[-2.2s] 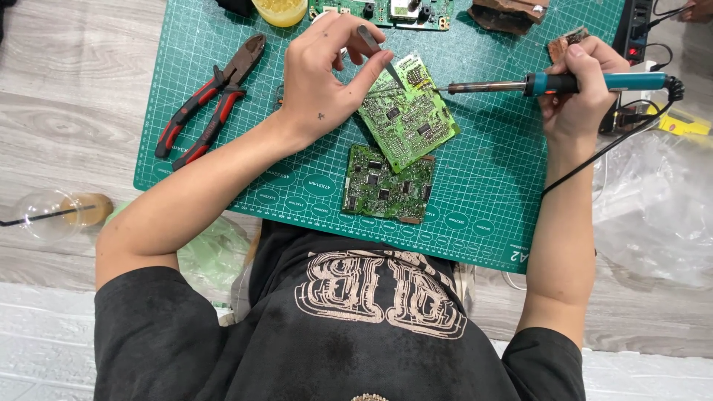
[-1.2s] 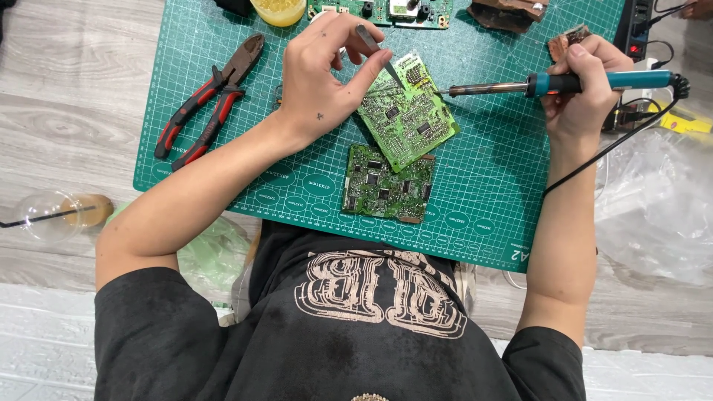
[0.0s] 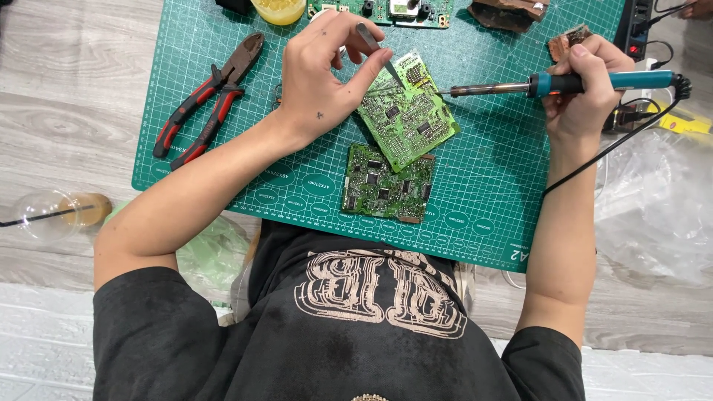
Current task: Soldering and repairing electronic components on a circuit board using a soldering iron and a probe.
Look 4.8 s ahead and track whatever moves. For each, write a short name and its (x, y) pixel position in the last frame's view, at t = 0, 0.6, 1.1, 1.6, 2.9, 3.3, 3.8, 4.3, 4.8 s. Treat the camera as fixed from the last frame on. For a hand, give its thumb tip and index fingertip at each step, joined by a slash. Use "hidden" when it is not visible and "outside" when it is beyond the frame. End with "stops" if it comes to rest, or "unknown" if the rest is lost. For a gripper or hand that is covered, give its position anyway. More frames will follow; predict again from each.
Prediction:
teal-handled soldering iron: (541, 85) (545, 85) (546, 86) (542, 89) (560, 75) (564, 77) (565, 80) (561, 81) (540, 112)
left hand: (390, 50)/(381, 42) (390, 52)/(381, 42) (390, 51)/(382, 41) (390, 52)/(381, 43) (394, 58)/(387, 47) (396, 62)/(390, 54) (375, 41)/(375, 37) (392, 55)/(389, 50) (392, 58)/(388, 50)
right hand: (574, 46)/(563, 73) (579, 47)/(569, 73) (581, 47)/(567, 75) (578, 48)/(565, 75) (613, 43)/(588, 65) (616, 43)/(596, 68) (624, 46)/(597, 71) (614, 46)/(591, 71) (572, 74)/(560, 97)

